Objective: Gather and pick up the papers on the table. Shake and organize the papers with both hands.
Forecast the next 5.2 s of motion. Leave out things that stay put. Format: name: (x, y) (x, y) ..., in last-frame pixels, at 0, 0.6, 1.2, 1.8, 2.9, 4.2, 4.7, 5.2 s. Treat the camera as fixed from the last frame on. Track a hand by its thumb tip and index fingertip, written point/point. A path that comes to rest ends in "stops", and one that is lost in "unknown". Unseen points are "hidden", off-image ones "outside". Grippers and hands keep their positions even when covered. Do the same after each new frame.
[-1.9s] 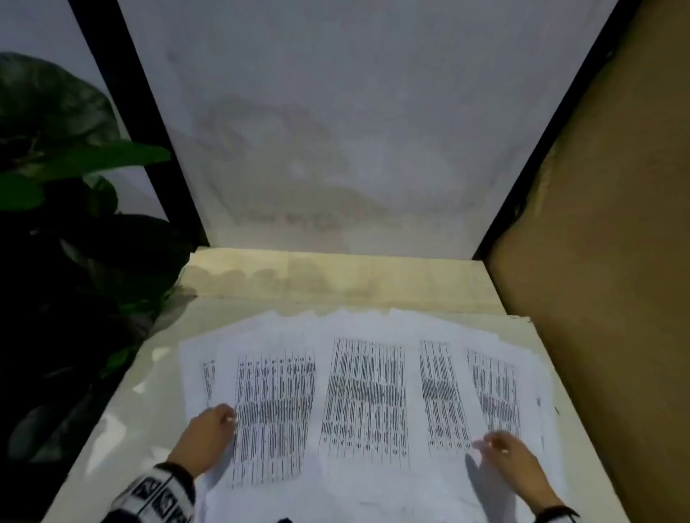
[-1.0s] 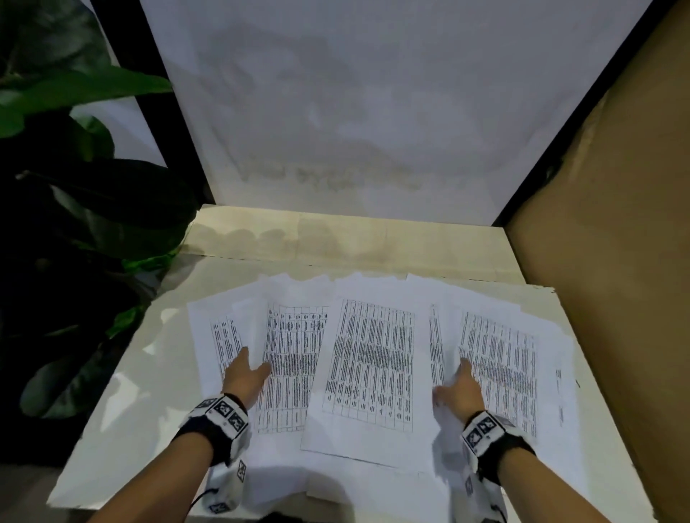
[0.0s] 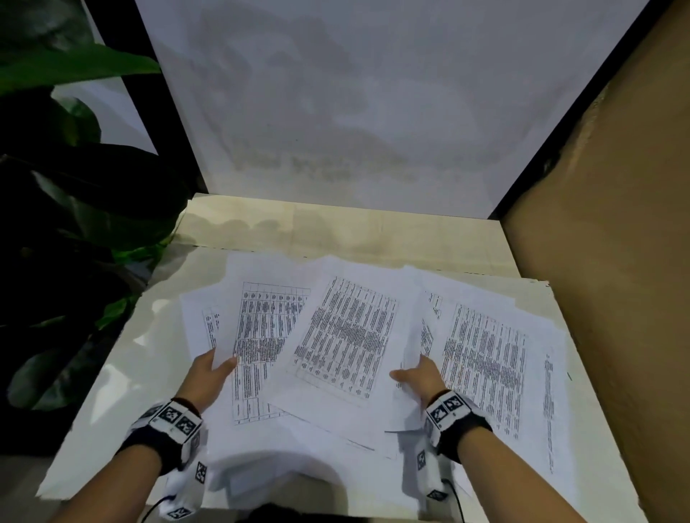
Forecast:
stack of printed papers: (321, 350) (311, 363) (267, 308) (259, 314) (258, 298) (340, 281) (342, 301) (342, 345)
left hand: (236, 357)/(234, 349) (279, 375)/(248, 367) (229, 315)/(217, 304) (223, 319)/(210, 316) (209, 328)/(205, 317) (307, 292)/(300, 267) (300, 280)/(298, 241) (303, 327)/(301, 291)
right hand: (387, 372)/(398, 364) (348, 384)/(366, 362) (373, 307)/(370, 309) (366, 316)/(376, 307) (387, 323)/(390, 319) (385, 292)/(390, 273) (384, 267)/(394, 244) (389, 305)/(391, 276)

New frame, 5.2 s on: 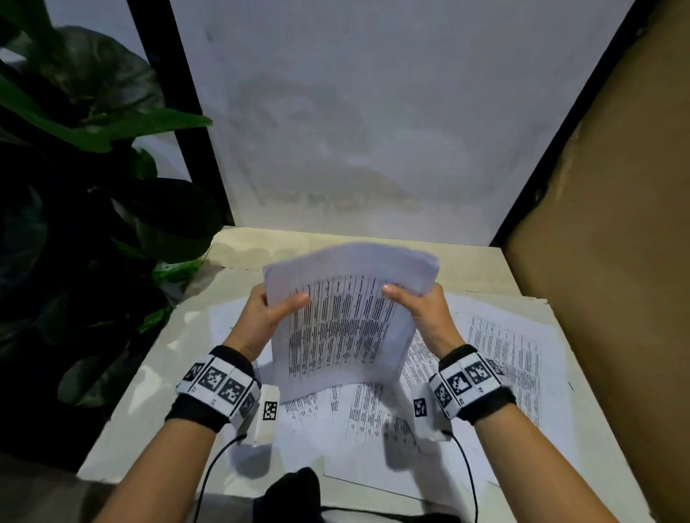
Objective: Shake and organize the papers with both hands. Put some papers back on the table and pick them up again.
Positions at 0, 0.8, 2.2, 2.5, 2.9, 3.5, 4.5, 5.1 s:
stack of printed papers: (345, 321) (344, 300) (345, 306) (352, 315) (355, 307) (401, 269) (383, 315) (371, 304)
bunch of printed sheets: (509, 364) (509, 364) (489, 365) (499, 360) (555, 295) (436, 254) hidden hidden
left hand: (314, 300)/(313, 281) (319, 328)/(313, 321) (319, 332)/(310, 344) (327, 337)/(316, 347) (332, 329)/(321, 334) (356, 274)/(366, 285) (361, 307)/(348, 284) (310, 326)/(305, 312)
right hand: (382, 289)/(387, 273) (389, 307)/(385, 310) (520, 411)/(540, 413) (541, 392)/(550, 394) (612, 341)/(610, 339) (466, 309)/(469, 291) (413, 306)/(418, 295) (405, 320)/(410, 325)

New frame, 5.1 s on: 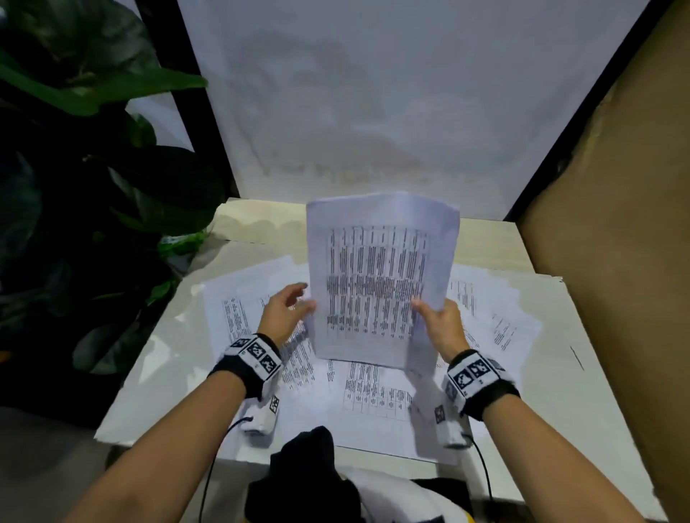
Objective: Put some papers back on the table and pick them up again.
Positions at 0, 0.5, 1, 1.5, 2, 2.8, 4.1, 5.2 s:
stack of printed papers: (377, 280) (389, 298) (389, 307) (406, 292) (362, 242) (365, 281) (360, 281) (336, 278)
bunch of printed sheets: (248, 313) (283, 336) (294, 312) (239, 207) (343, 233) hidden hidden hidden
bunch of printed sheets: (485, 318) (485, 318) (485, 318) (485, 318) (485, 318) (485, 318) (485, 318) (443, 320)
left hand: (314, 301)/(309, 287) (260, 342)/(217, 349) (264, 331)/(268, 337) (199, 244)/(196, 242) (311, 263)/(306, 253) (338, 273)/(328, 245) (316, 224)/(320, 215) (302, 297)/(306, 304)
right hand: (412, 297)/(417, 302) (422, 305)/(427, 308) (423, 315)/(426, 324) (442, 292)/(442, 295) (426, 237)/(414, 248) (397, 274)/(403, 270) (413, 212)/(407, 220) (456, 325)/(502, 327)

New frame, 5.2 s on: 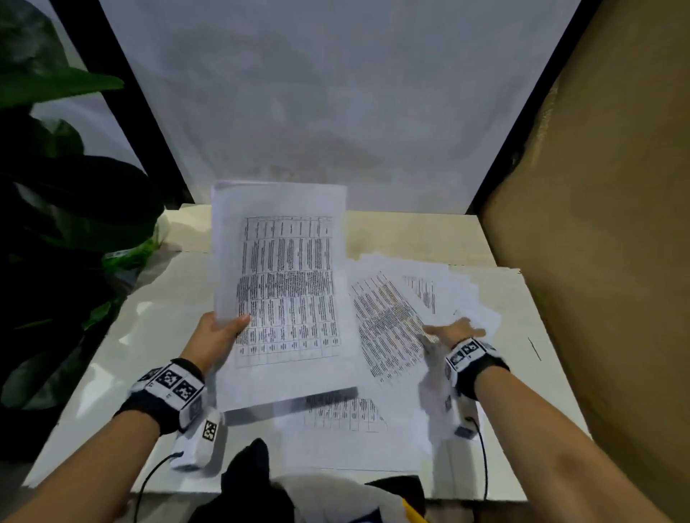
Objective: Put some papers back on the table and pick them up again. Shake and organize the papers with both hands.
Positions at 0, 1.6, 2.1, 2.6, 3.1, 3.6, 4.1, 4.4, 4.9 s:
stack of printed papers: (286, 289) (272, 312) (287, 287) (318, 243) (318, 195) (326, 266) (322, 266) (324, 253) (322, 281)
bunch of printed sheets: (404, 321) (441, 292) (389, 238) (330, 220) hidden hidden hidden hidden hidden
left hand: (250, 312)/(254, 319) (233, 339)/(232, 340) (262, 315)/(266, 317) (190, 235)/(252, 255) (260, 253)/(254, 250) (267, 268)/(265, 256) (277, 267)/(269, 248) (283, 251)/(285, 264) (278, 261)/(267, 240)
right hand: (416, 326)/(463, 324) (510, 333)/(498, 342) (448, 294)/(451, 284) (385, 286)/(390, 264) (367, 259)/(383, 239) (367, 275)/(373, 266) (357, 262)/(373, 238) (346, 253)/(353, 251) (355, 251)/(367, 231)

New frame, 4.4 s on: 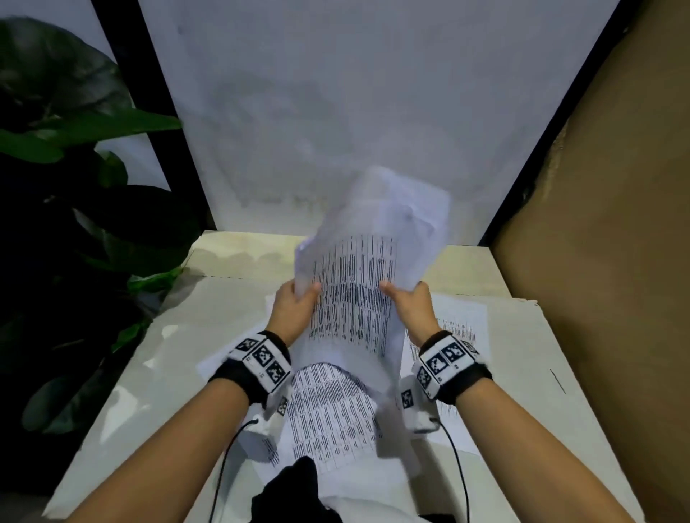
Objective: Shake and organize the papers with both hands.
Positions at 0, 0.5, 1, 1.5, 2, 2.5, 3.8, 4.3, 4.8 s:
stack of printed papers: (358, 280) (359, 307) (359, 313) (362, 314) (361, 312) (361, 312) (338, 335) (332, 311) (328, 333)
left hand: (321, 278)/(322, 290) (317, 287)/(306, 267) (327, 309)/(319, 289) (296, 243)/(319, 246) (303, 240)/(313, 237) (294, 240)/(306, 233) (293, 310)/(287, 280) (292, 308)/(283, 295) (298, 340)/(287, 325)
right hand: (379, 281)/(385, 279) (391, 279)/(403, 260) (399, 283)/(401, 262) (432, 230)/(411, 258) (419, 233)/(405, 251) (422, 232)/(405, 250) (390, 306)/(391, 280) (369, 297)/(373, 283) (355, 340)/(359, 343)

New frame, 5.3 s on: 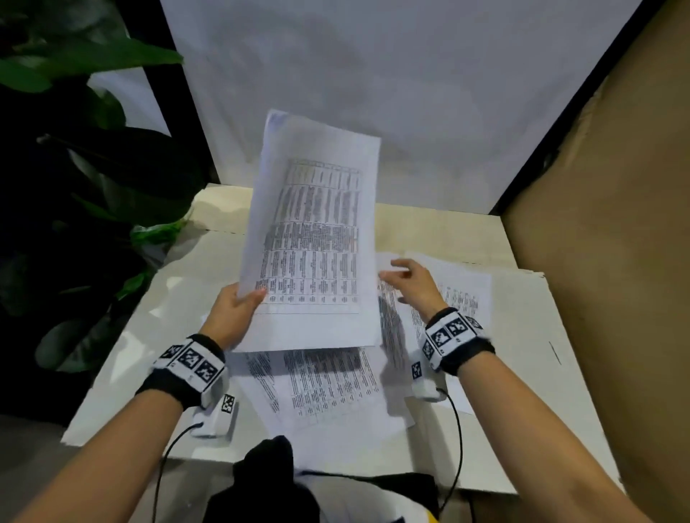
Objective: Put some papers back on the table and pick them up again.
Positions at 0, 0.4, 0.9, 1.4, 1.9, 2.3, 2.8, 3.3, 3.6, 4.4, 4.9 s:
stack of printed papers: (313, 237) (237, 279) (241, 293) (275, 279) (283, 255) (350, 255) (357, 242) (366, 257) (366, 248) (359, 263) (359, 276)
bunch of printed sheets: (329, 380) (325, 347) (329, 344) (410, 264) (436, 246) (371, 262) (364, 251) hidden hidden hidden hidden
left hand: (266, 285)/(267, 289) (198, 331)/(194, 329) (199, 344)/(200, 341) (235, 324)/(238, 319) (268, 297)/(268, 294) (294, 304)/(303, 296) (271, 243)/(299, 246) (325, 267)/(306, 253) (326, 256)/(318, 238) (313, 204)/(316, 215) (307, 175)/(321, 187)
right hand: (378, 273)/(388, 265) (351, 364)/(400, 335) (364, 359)/(378, 346) (455, 296)/(463, 283) (467, 285)/(474, 268) (403, 285)/(421, 286) (397, 276)/(404, 263) (395, 276)/(404, 265) (397, 259)/(403, 239) (449, 187)/(419, 211) (428, 186)/(414, 198)

